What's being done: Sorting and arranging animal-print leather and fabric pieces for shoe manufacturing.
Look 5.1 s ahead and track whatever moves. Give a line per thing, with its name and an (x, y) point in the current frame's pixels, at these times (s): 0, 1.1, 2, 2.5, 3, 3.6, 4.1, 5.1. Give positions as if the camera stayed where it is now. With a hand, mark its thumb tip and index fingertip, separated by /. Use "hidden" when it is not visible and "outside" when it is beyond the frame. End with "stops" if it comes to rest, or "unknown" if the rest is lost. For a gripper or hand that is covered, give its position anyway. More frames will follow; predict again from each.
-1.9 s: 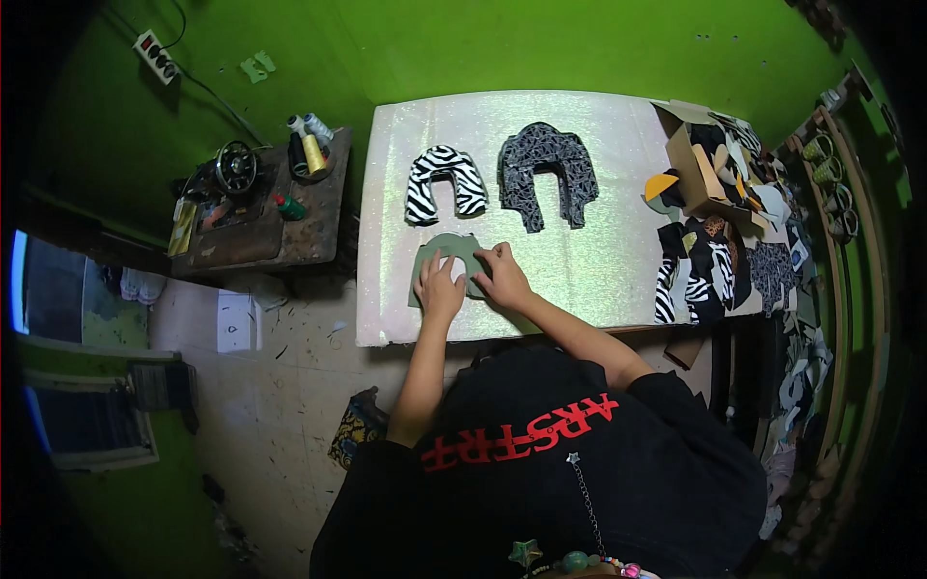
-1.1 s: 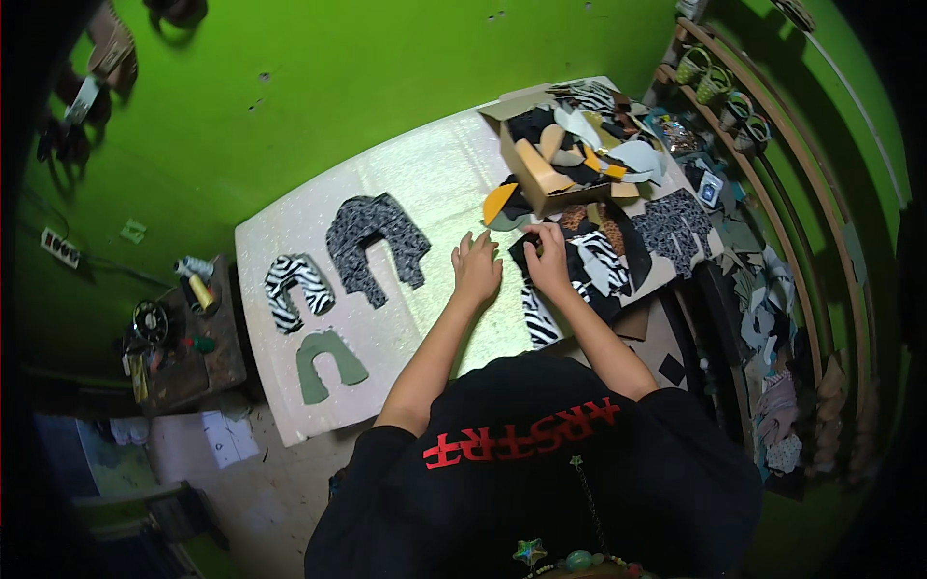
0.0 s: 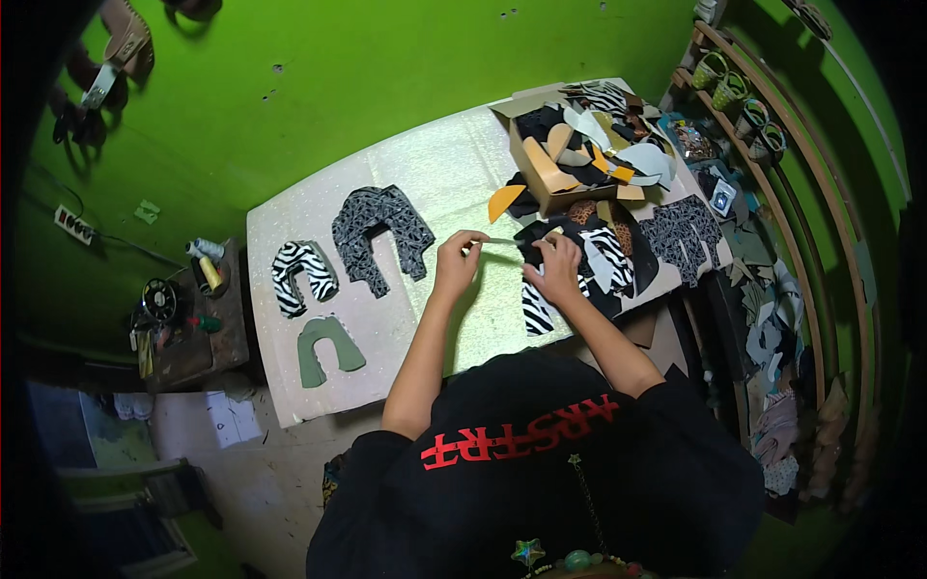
olive green toe-cap piece: (497, 242) (319, 330) stops
pale grey U-shaped piece: (556, 308) (556, 308) (556, 308) (556, 308) (556, 308) (556, 308) (550, 289) (533, 239)
left hand: (477, 249)/(483, 237) (323, 340)/(324, 340) (324, 339)/(316, 337) (327, 338)/(308, 314) (335, 329)/(323, 309) (526, 283)/(525, 270) (539, 282)/(535, 272) (531, 253)/(524, 231)
right hand: (528, 267)/(538, 245) (338, 321)/(345, 320) (343, 326)/(357, 319) (359, 318)/(363, 313) (397, 307)/(400, 300) (591, 262)/(595, 255) (567, 267)/(576, 253) (653, 166)/(651, 165)

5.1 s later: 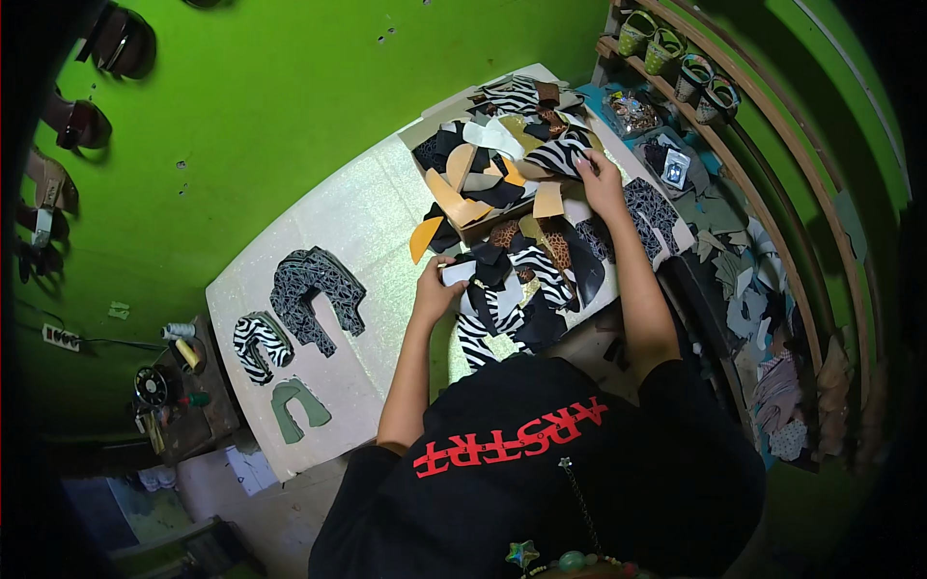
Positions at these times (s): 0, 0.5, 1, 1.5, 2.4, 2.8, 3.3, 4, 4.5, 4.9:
zebra-print U-shaped upper: (530, 262) (530, 262) (530, 262) (530, 262) (514, 256) (511, 260) (420, 300) (294, 394) stops
zebra-print toe-cap piece: (558, 155) (560, 155) (555, 162) (545, 123) (574, 210) (516, 254) (414, 292) (290, 387) stops
pale grey U-shaped piece: (459, 274) (457, 277) (455, 299) (449, 299) (437, 301) stops
left hand: (463, 285)/(452, 264) (457, 283)/(443, 264) (445, 286)/(438, 284) (453, 271)/(442, 254) (498, 271)/(488, 260) (494, 270)/(494, 260) (400, 311)/(395, 298) (293, 415)/(288, 409) (293, 410)/(287, 406) (291, 407)/(284, 405)
right hand: (578, 164)/(577, 161) (574, 162)/(580, 153) (572, 170)/(581, 157) (548, 142)/(553, 139) (591, 218)/(587, 204) (549, 261)/(550, 239) (453, 281)/(466, 278) (310, 391)/(309, 373) (311, 388)/(313, 378) (310, 374)/(315, 370)

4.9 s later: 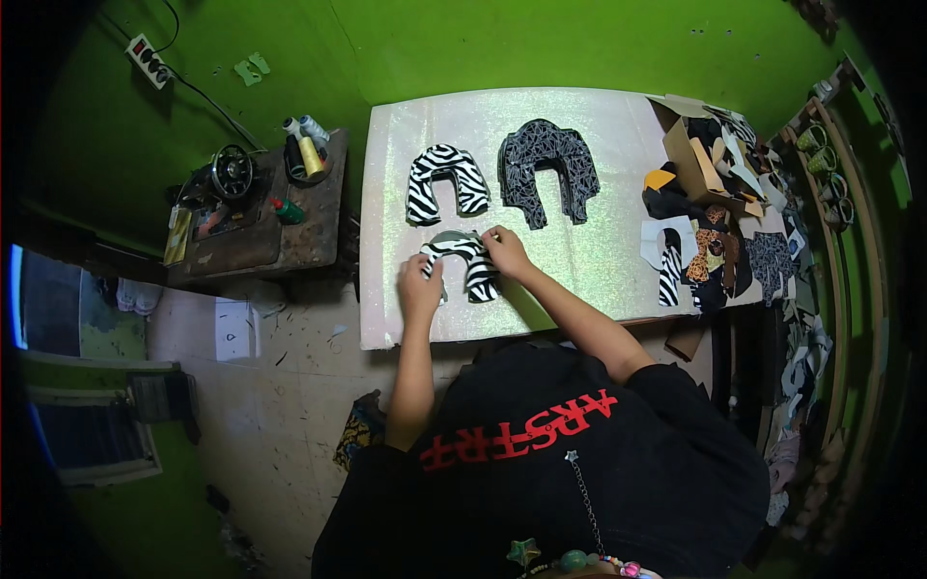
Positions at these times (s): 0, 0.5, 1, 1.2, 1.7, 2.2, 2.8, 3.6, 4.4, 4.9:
black half-round piece: hidden hidden hidden hidden hidden hidden (752, 160) (783, 229) (773, 244) (773, 244)
white and gold strip: hidden hidden hidden hidden hidden hidden hidden (764, 191) (759, 183) (767, 168)
left hand: (439, 264)/(426, 259) (435, 260)/(435, 256) (429, 259)/(421, 255) (429, 259)/(424, 254) (500, 232)/(506, 224) (643, 235)/(648, 234) (690, 219)/(692, 218) (703, 231)/(705, 231) (730, 218)/(733, 213) (723, 212)/(726, 207)
right hand: (484, 240)/(486, 239) (467, 250)/(474, 247) (464, 250)/(475, 245) (464, 252)/(478, 250) (575, 234)/(574, 235) (730, 227)/(733, 224) (746, 190)/(745, 183) (768, 242)/(773, 238) (756, 198)/(766, 188) (769, 184)/(773, 178)

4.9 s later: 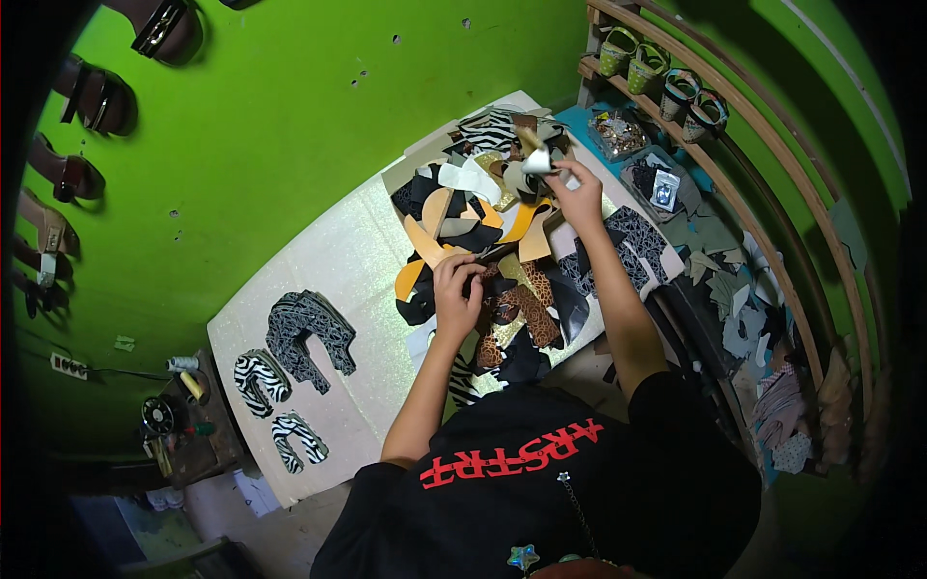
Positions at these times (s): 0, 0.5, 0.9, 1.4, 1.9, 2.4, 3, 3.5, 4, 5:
white and gold strip: (537, 159) (509, 204) (504, 211) (531, 184) (548, 170) (515, 245) (538, 294) (544, 282) (551, 281) (555, 293)
olive green curved piece: hidden hidden (475, 242) (468, 250) (478, 261) (462, 262) (476, 306) (478, 303) (483, 305) (422, 293)
black patterned fabric piece: hidden (496, 232) (457, 227) (467, 220) (470, 220) (479, 280) (523, 308) stops
left hand: (478, 279)/(479, 271) (489, 249)/(458, 212) (437, 238)/(435, 236) (422, 238)/(426, 243) (444, 256)/(441, 250) (427, 292)/(449, 269) (445, 306)/(446, 300) (480, 316)/(459, 295) (484, 315)/(467, 298) (419, 298)/(398, 289)
right hand: (547, 181)/(551, 167) (510, 209)/(510, 205) (509, 211)/(504, 208) (531, 181)/(530, 182) (547, 170)/(552, 166) (516, 244)/(518, 240) (539, 293)/(539, 285) (548, 292)/(556, 277) (541, 290)/(560, 267) (558, 157)/(563, 152)

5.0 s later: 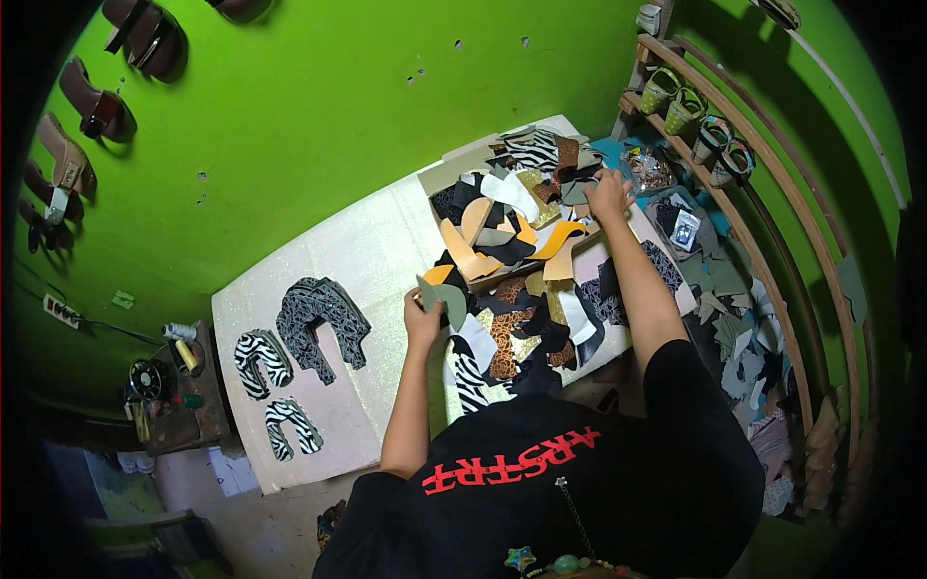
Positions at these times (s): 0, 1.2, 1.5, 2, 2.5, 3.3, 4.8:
olive green half-round piece: (581, 190) (511, 243) (443, 275) (440, 287) (437, 298) stops
yellow half-round piece: (436, 274) (436, 274) (436, 274) (436, 274) (436, 274) (452, 235) hidden
grey-green rounded piece: hidden hidden hidden (566, 192) (540, 189) (532, 198) (508, 187)
bunch of black fabric scraps: (458, 198) (458, 198) (458, 198) (458, 198) (458, 198) (458, 198) (485, 200)
left hand: (439, 303)/(418, 291) (460, 282)/(461, 275) (456, 289)/(454, 283) (446, 282)/(427, 265) (488, 234)/(481, 230) (444, 263)/(445, 248) (484, 224)/(469, 187)
right hand: (591, 185)/(596, 181) (527, 233)/(520, 207) (567, 188)/(578, 186) (569, 197)/(577, 203) (544, 195)/(550, 193) (520, 217)/(527, 192) (561, 199)/(563, 183)

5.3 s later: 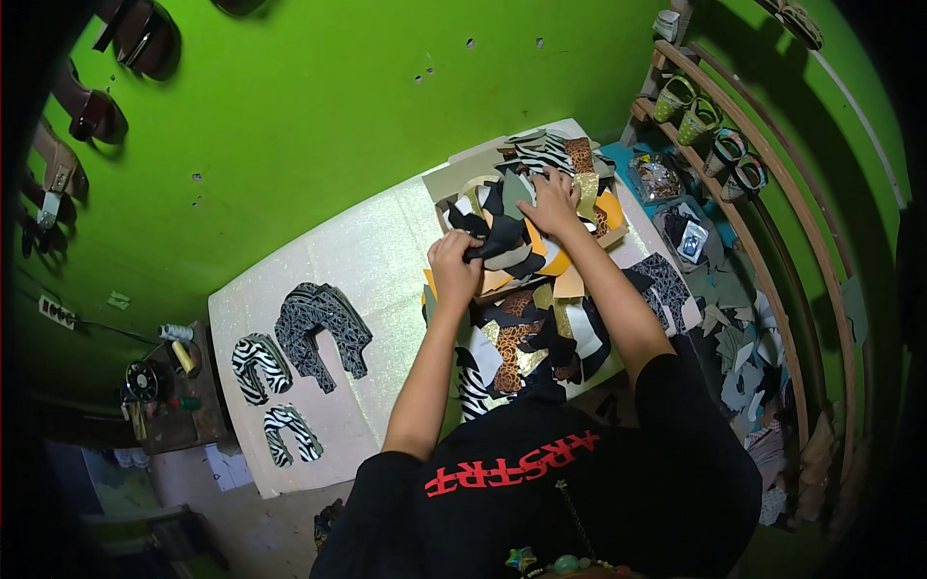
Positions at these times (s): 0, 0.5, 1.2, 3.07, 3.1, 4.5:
grey-green rounded piece: (516, 194) (506, 199) (514, 194) (508, 200) (507, 202) (499, 204)
bunch of black fabric scraps: (491, 232) (488, 230) (487, 220) (484, 219) (484, 219) (467, 218)
left hand: (477, 256)/(474, 247) (496, 262)/(481, 242) (475, 243)/(466, 214) (551, 253)/(549, 239) (552, 254)/(549, 238) (515, 214)/(507, 200)
right hand: (523, 206)/(532, 181) (528, 208)/(525, 214) (532, 224)/(531, 185) (545, 191)/(530, 178) (544, 195)/(527, 179) (556, 188)/(544, 160)

